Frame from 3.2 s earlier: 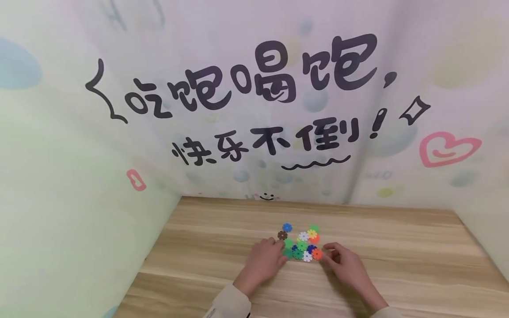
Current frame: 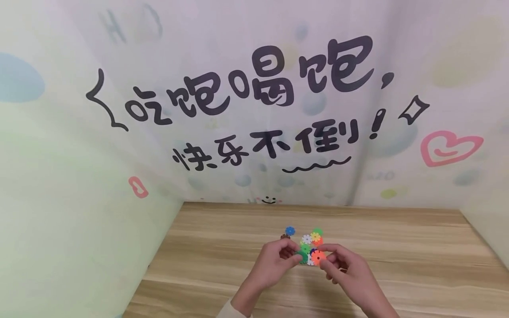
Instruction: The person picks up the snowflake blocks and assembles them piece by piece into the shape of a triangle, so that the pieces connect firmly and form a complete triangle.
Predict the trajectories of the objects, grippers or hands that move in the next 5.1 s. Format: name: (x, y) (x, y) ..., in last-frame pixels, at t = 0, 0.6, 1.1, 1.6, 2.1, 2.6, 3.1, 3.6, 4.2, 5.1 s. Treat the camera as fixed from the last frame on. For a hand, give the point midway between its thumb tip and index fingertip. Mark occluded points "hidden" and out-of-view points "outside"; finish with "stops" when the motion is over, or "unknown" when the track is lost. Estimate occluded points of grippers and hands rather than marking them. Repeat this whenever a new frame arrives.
orange snowflake block: (318, 258) (317, 260) (316, 261) (316, 265) (314, 265) (314, 260) (307, 259) (307, 262) stops
left hand: (301, 254) (304, 256) (307, 260) (308, 264) (306, 264) (307, 258) (299, 256) (300, 259) stops
right hand: (316, 255) (317, 256) (316, 258) (315, 259) (313, 260) (316, 255) (325, 243) (319, 236) (315, 234) (313, 238)

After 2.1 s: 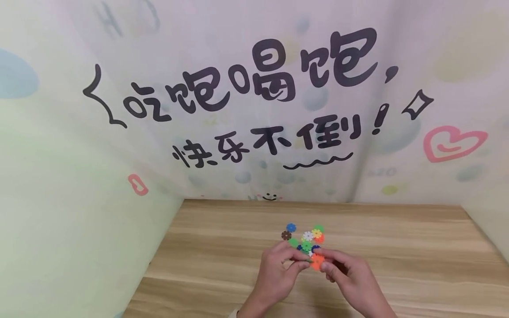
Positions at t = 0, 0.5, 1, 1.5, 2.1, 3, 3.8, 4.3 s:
dark green snowflake block: (307, 260) (305, 256) (298, 254) (298, 257) stops
left hand: (309, 262) (309, 255) (301, 253) (302, 256) stops
right hand: (316, 257) (318, 252) (327, 241) (321, 233) (316, 232) (315, 235) (318, 238) (320, 237)

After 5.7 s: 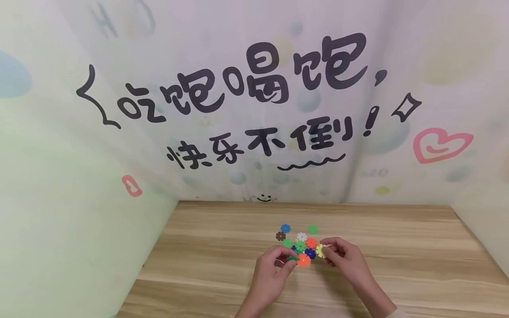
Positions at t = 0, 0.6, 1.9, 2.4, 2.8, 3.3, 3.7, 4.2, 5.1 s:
yellow snowflake block: (321, 251) (322, 251) (319, 258) (319, 259) (318, 259) (317, 259) (316, 259) (314, 259) (309, 256)
right hand: (320, 245) (322, 245) (318, 253) (317, 253) (315, 253) (315, 255) (314, 256) (313, 256) (311, 248)

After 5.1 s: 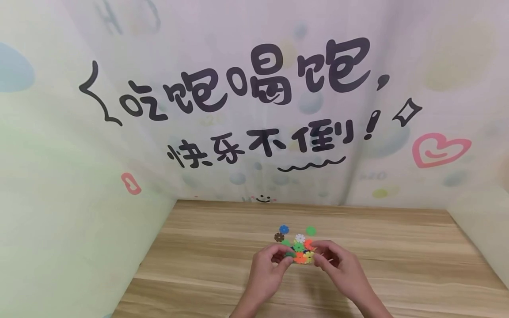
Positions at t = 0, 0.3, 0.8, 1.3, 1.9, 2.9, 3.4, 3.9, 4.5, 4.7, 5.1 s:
orange snowflake block: (300, 258) (297, 257) (295, 258) (294, 258) stops
orange snowflake block: (309, 244) (309, 244) (309, 244) (309, 244) (309, 244) (309, 244) (310, 246) (309, 249) (314, 252) (315, 254) (316, 257)
right hand: (311, 249) (317, 240) (317, 236) (315, 237) (312, 240) (309, 244) (310, 247) (312, 247) (316, 250) stops

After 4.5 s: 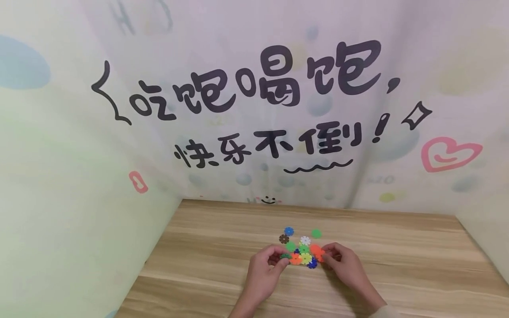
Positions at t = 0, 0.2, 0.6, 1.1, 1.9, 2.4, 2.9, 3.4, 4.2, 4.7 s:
orange snowflake block: (320, 254) (321, 256) (322, 259) (322, 259) (320, 260) (318, 261) (317, 263) (316, 264) stops
right hand: (321, 252) (322, 253) (324, 255) (323, 254) (320, 254) (319, 255) (317, 256) (316, 258) (312, 259) (310, 259)

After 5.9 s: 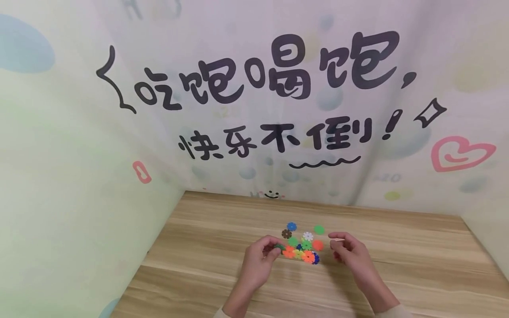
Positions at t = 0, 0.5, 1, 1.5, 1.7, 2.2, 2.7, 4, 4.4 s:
right hand: (330, 237) (325, 234) (323, 235) (320, 237) (319, 237) (317, 240) (315, 242) (317, 246) (317, 246)

